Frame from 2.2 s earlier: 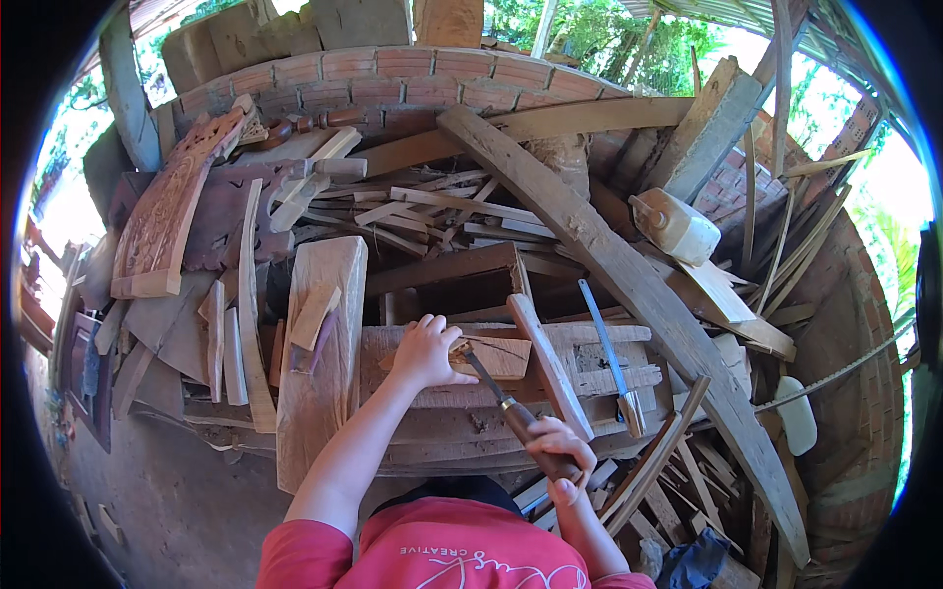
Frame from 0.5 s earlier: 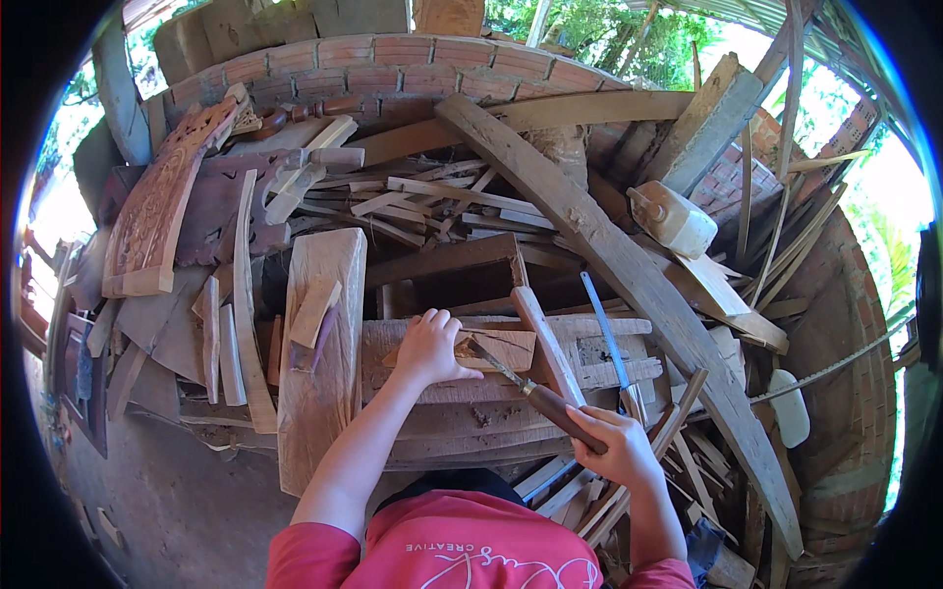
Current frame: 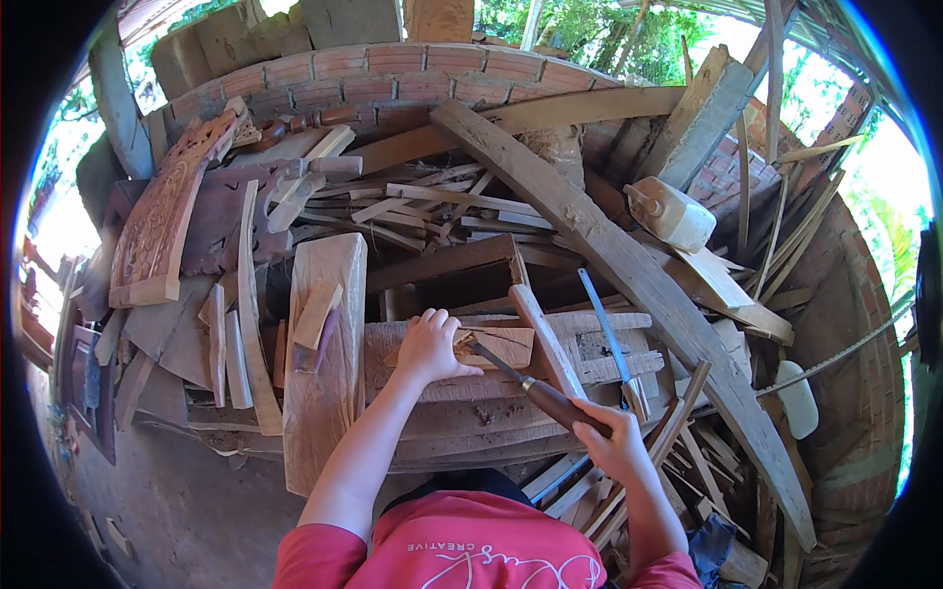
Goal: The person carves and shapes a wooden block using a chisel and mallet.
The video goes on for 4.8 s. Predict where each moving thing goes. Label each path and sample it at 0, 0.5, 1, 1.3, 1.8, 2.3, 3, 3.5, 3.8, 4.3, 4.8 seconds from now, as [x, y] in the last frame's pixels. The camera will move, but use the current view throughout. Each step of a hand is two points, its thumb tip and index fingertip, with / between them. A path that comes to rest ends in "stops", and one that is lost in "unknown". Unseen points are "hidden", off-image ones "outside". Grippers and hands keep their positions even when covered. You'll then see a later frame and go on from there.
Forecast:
chisel with dark wooden handle: [536, 390] [530, 392] [536, 394] [537, 391] [538, 390] [537, 388] [551, 366] [632, 347] [600, 352] [590, 356] [589, 358]
wooden block with carved letter K: [482, 348] [484, 348] [483, 348] [483, 349] [479, 347] [479, 347] [479, 347] [479, 354] [481, 378] [474, 361] [463, 347]
left hand: [477, 370]/[455, 330] [478, 371]/[456, 329] [477, 370]/[458, 327] [464, 347]/[462, 331] [458, 339]/[454, 336] [461, 342]/[454, 337] [443, 318]/[439, 315] [468, 377]/[459, 330] [472, 356]/[458, 332] [474, 313]/[469, 283] [341, 325]/[309, 300]
right hand: [578, 429]/[575, 405] [569, 440]/[564, 406] [577, 437]/[567, 415] [576, 432]/[574, 401] [577, 430]/[575, 399] [576, 429]/[575, 401] [599, 389]/[610, 373] [707, 353]/[707, 350] [639, 385]/[640, 383] [600, 399]/[604, 391] [608, 359]/[612, 347]

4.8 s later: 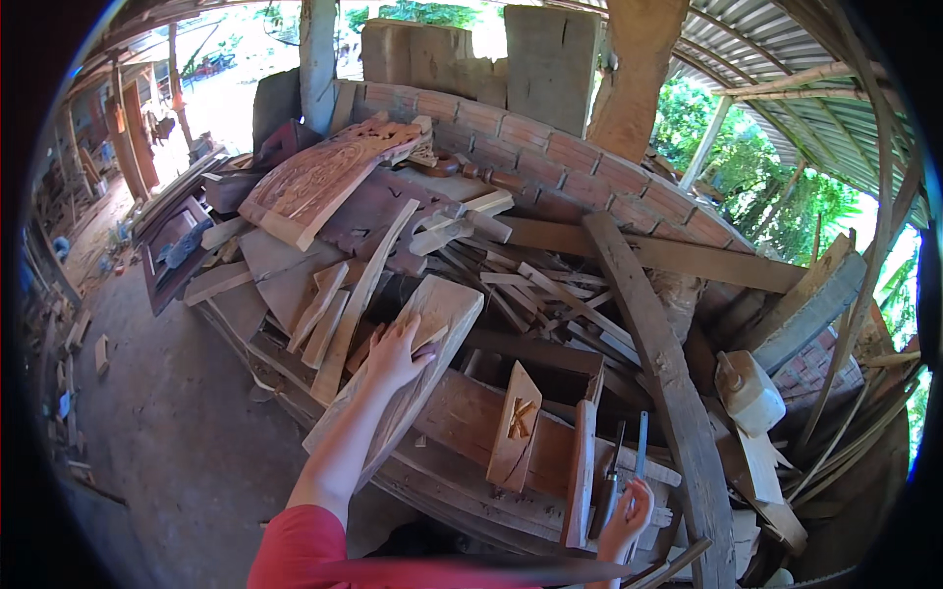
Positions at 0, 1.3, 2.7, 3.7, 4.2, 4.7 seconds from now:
small wooden sanding block with sandpaper: [414, 345] [368, 440] [398, 363] [392, 348] [433, 279] [362, 415]
left hand: [430, 355]/[415, 321] [377, 475]/[356, 432] [404, 392]/[399, 357] [391, 381]/[387, 345] [430, 306]/[427, 278] [367, 446]/[363, 411]
right hand: [625, 494]/[633, 485] [371, 432]/[397, 427] [409, 355]/[422, 345] [398, 344]/[409, 336] [439, 275]/[448, 270] [378, 413]/[391, 403]

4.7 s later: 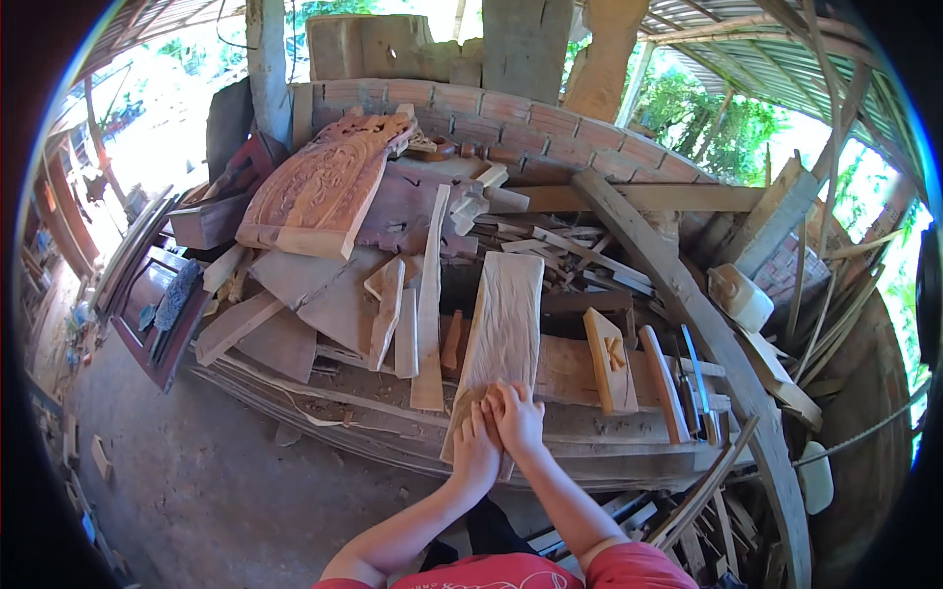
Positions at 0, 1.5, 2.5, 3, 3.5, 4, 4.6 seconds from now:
small wooden sanding block with sandpaper: [488, 405] [508, 304] [525, 297] [531, 285] [511, 426] [505, 383] [508, 262]
left hand: [492, 436]/[482, 402] [513, 330]/[494, 315] [527, 316]/[510, 307] [530, 302]/[515, 293] [505, 453]/[490, 431] [501, 415]/[486, 392] [512, 280]/[497, 269]
right hand: [493, 400]/[501, 385] [507, 290]/[510, 285] [524, 281]/[527, 274] [531, 271]/[534, 265] [515, 417]/[523, 402] [509, 376]/[513, 363] [512, 249]/[514, 246]

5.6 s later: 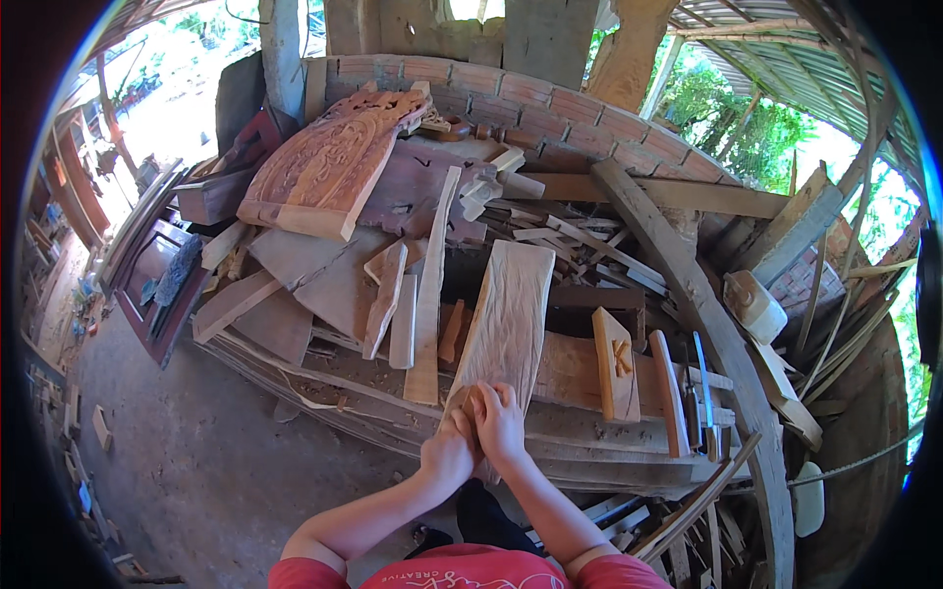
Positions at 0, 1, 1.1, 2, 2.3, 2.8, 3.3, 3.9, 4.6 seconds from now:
small wooden sanding block with sandpaper: [466, 405] [489, 310] [478, 344] [501, 313] [520, 248] [511, 340] [490, 454] [530, 281] [500, 342]
left hand: [480, 443]/[453, 416] [496, 341]/[473, 314] [489, 382]/[463, 352] [504, 339]/[488, 319] [524, 268]/[509, 256] [510, 366]/[495, 344] [482, 487]/[468, 453] [532, 311]/[513, 283] [504, 372]/[485, 340]
right hand: [476, 401]/[481, 385] [494, 298]/[499, 289] [486, 336]/[491, 325] [509, 302]/[513, 292] [525, 236]/[529, 231] [516, 328]/[522, 317] [498, 449]/[505, 433] [534, 271]/[536, 263] [507, 330]/[512, 318]

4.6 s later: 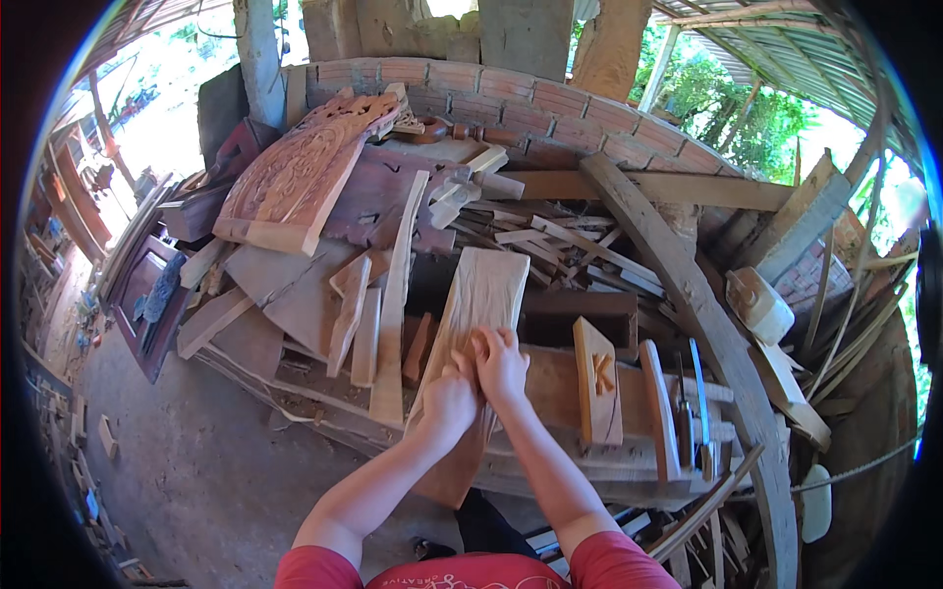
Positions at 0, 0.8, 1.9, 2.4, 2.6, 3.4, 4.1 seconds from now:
small wooden sanding block with sandpaper: [469, 356] [448, 390] [416, 435] [420, 415] [436, 365] [462, 316] [433, 441]
left hand: [473, 388]/[452, 355] [449, 419]/[436, 381] [427, 466]/[405, 423] [430, 451]/[407, 406] [442, 402]/[420, 356] [466, 355]/[448, 310] [435, 482]/[420, 444]
right hand: [475, 343]/[482, 330] [460, 377]/[465, 364] [429, 424]/[433, 410] [429, 405]/[433, 391] [443, 352]/[447, 339] [472, 306]/[475, 295] [441, 437]/[447, 420]

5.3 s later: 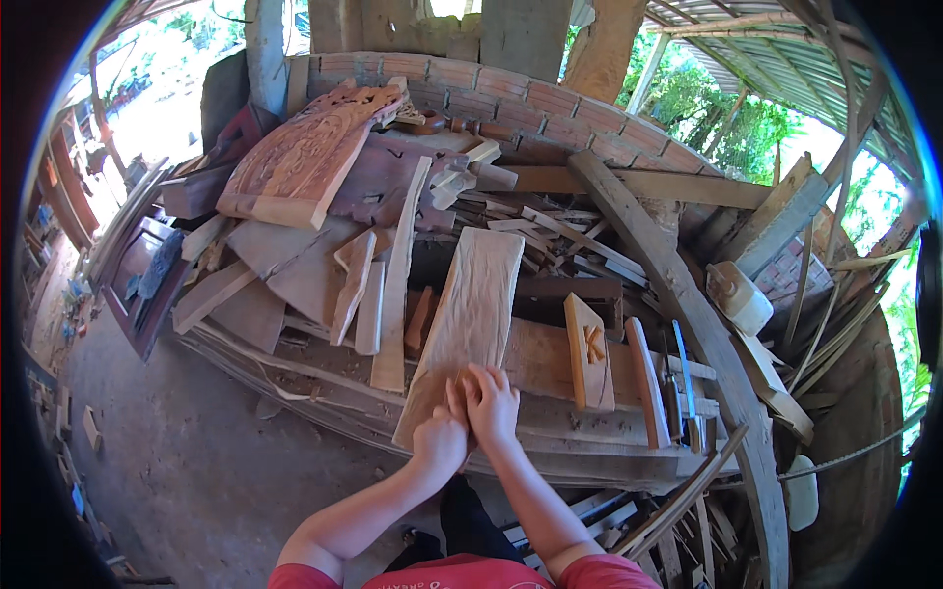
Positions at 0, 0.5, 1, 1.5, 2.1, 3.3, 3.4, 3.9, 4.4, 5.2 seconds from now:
small wooden sanding block with sandpaper: [463, 395] [462, 422] [499, 259] [483, 292] [442, 445] [473, 262] [466, 284] [420, 433] [457, 299] [440, 314]
left hand: [467, 434]/[443, 390] [464, 463]/[443, 418] [506, 296]/[487, 249] [492, 330]/[470, 283] [455, 485]/[426, 439] [483, 298]/[460, 254] [473, 325]/[450, 278] [428, 478]/[403, 429] [453, 341]/[440, 308] [450, 357]/[429, 310]
right hand: [467, 383]/[473, 369] [467, 416]/[473, 401] [505, 250]/[508, 244] [488, 284]/[494, 274] [448, 442]/[455, 424] [479, 253]/[483, 247] [470, 277]/[475, 269] [427, 428]/[433, 412] [463, 294]/[467, 283] [449, 301]/[452, 294]

